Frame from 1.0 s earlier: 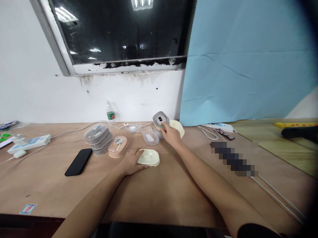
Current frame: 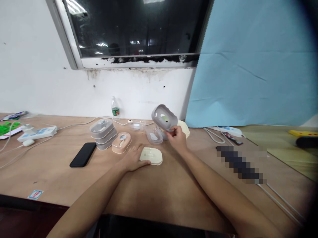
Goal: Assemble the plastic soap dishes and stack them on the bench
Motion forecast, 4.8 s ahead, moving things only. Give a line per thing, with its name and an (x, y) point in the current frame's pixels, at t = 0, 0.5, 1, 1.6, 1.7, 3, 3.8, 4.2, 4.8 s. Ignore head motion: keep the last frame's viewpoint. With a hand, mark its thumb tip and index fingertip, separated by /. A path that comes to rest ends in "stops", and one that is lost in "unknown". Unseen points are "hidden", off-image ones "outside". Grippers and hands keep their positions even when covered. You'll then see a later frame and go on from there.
gray slotted soap dish tray: (164, 118) (150, 148) (150, 154) (150, 155) (150, 155) (151, 156) (146, 149) (126, 138) (123, 139)
clear soap dish lid: (154, 136) (154, 136) (154, 136) (153, 136) (153, 136) (151, 150) (147, 144) (124, 133) (123, 133)
left hand: (150, 162)/(146, 145) (143, 151)/(140, 135) (142, 148)/(141, 144) (144, 151)/(144, 146) (144, 151)/(144, 146) (141, 147)/(142, 147) (140, 156)/(142, 137) (129, 142)/(120, 131) (146, 154)/(146, 149)
right hand: (166, 132)/(170, 130) (161, 152)/(160, 146) (158, 144)/(157, 144) (159, 143)/(157, 139) (159, 143)/(157, 141) (158, 146)/(164, 153) (160, 145)/(162, 153) (158, 147)/(161, 153) (182, 134)/(184, 129)

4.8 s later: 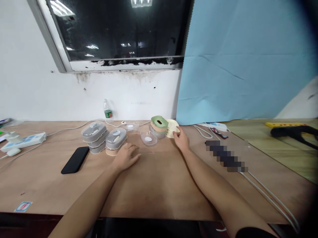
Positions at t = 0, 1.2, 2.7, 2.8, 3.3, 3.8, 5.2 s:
cream soap dish base: (172, 126) (145, 157) (145, 165) (145, 165) (145, 165) hidden hidden
green slotted soap dish tray: (159, 122) (159, 122) (147, 147) (147, 149) (147, 161) (145, 155) (148, 155)
clear soap dish lid: (149, 138) (149, 138) (149, 138) (149, 138) (149, 138) (149, 137) (147, 149)
left hand: (139, 154)/(139, 149) (144, 164)/(144, 152) (137, 150)/(134, 138) (138, 151)/(136, 140) (139, 155)/(139, 155) (136, 149)/(136, 147) (142, 155)/(138, 142)
right hand: (173, 132)/(175, 127) (154, 149)/(151, 141) (159, 144)/(161, 149) (158, 144)/(161, 151) (153, 146)/(154, 149) (155, 143)/(154, 141) (155, 145)/(159, 150)

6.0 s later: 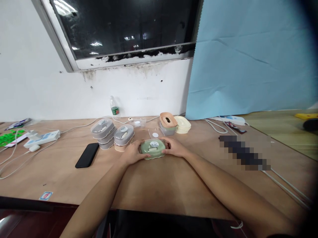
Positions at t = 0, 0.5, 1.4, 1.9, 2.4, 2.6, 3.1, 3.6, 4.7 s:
green slotted soap dish tray: (153, 149) (152, 150) (152, 149) (152, 148) (149, 141) (133, 128) (123, 129) (120, 132) (120, 132)
clear soap dish lid: (154, 144) (153, 144) (153, 144) (153, 143) (150, 138) (134, 124) (122, 125) stops
cream soap dish base: (183, 123) (183, 123) (183, 123) (183, 123) (183, 123) (183, 123) (183, 123) (182, 122) (150, 156)
left hand: (149, 156)/(145, 140) (148, 160)/(146, 141) (149, 159)/(146, 141) (149, 160)/(146, 138) (145, 152)/(144, 135) (134, 139)/(126, 125) (126, 134)/(114, 124) (146, 149)/(147, 143) (150, 154)/(150, 148)
right hand: (161, 152)/(158, 139) (160, 153)/(158, 140) (160, 152)/(158, 139) (159, 151)/(157, 138) (163, 144)/(160, 135) (162, 143)/(159, 136) (161, 143)/(159, 139) (182, 127)/(182, 125) (159, 146)/(158, 143)

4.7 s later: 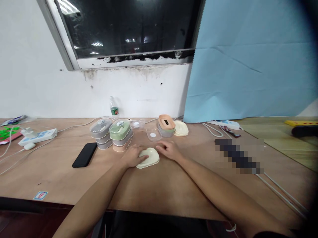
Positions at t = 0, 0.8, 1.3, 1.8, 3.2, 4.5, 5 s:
cream soap dish base: (148, 157) (151, 151) (150, 157) hidden hidden hidden hidden
peach slotted soap dish tray: (166, 122) (169, 120) (151, 146) (150, 151) (150, 154) (143, 144) (139, 142)
clear soap dish lid: (153, 134) (153, 134) (153, 134) (153, 134) (149, 148) (142, 139) (138, 137)
left hand: (148, 155)/(148, 149) (151, 160)/(147, 142) (142, 144)/(140, 139) (143, 149)/(142, 146) (142, 146)/(142, 145) (145, 150)/(146, 142) (141, 147)/(142, 140)
right hand: (157, 147)/(156, 144) (171, 132)/(174, 128) (159, 142)/(165, 149) (156, 151)/(156, 140) (157, 146)/(166, 150) (159, 142)/(164, 146) (186, 127)/(185, 129)

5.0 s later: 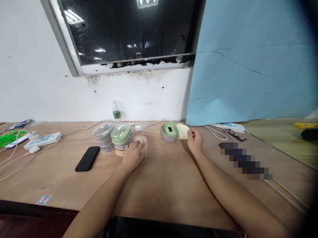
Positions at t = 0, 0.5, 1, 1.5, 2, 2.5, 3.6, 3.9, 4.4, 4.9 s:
cream soap dish base: (183, 130) (183, 129) (185, 122) (165, 158) (167, 157) (166, 158) hidden hidden hidden hidden
green slotted soap dish tray: (170, 129) (170, 129) (170, 129) (170, 129) (173, 127) (166, 143) (165, 155) (168, 156) (164, 156) (163, 159)
left hand: (143, 151)/(144, 144) (143, 153)/(144, 145) (145, 154)/(144, 145) (165, 169)/(164, 157) (174, 173)/(171, 159) (158, 149)/(150, 134) (159, 154)/(153, 152) (168, 163)/(164, 149) (166, 165)/(161, 147) (166, 166)/(161, 148)
right hand: (189, 131)/(188, 132) (183, 137)/(184, 134) (184, 134)/(185, 130) (177, 147)/(170, 141) (176, 139)/(177, 137) (177, 152)/(177, 149) (171, 145)/(178, 150) (148, 131)/(146, 129) (150, 132)/(147, 131) (147, 132)/(142, 129)

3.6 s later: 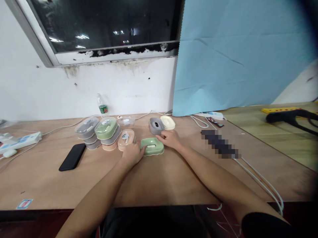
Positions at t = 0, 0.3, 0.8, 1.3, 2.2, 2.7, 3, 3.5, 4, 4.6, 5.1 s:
green slotted soap dish tray: (152, 146) (154, 147) (151, 147) (150, 150) (154, 147) (152, 146) (153, 146) (152, 146) (152, 147) (133, 134) (132, 132)
clear soap dish lid: (126, 122) (126, 122) (128, 121) (128, 121) (154, 137) (152, 142) (151, 141) (151, 141) (151, 143) (131, 128) (129, 127)
left hand: (146, 145)/(140, 144) (154, 153)/(151, 140) (152, 155)/(148, 139) (153, 156)/(148, 139) (151, 147)/(141, 130) (152, 149)/(145, 140) (151, 150)/(144, 143) (152, 156)/(148, 141) (151, 156)/(149, 139) (137, 140)/(131, 130) (135, 139)/(133, 128)
right hand: (157, 136)/(164, 140) (135, 124)/(133, 122) (138, 125)/(136, 124) (135, 125)/(130, 123) (161, 132)/(156, 132) (160, 134)/(158, 131) (156, 138)/(155, 133) (156, 140)/(153, 135) (156, 140)/(154, 135) (155, 142)/(153, 136) (155, 143)/(153, 139)

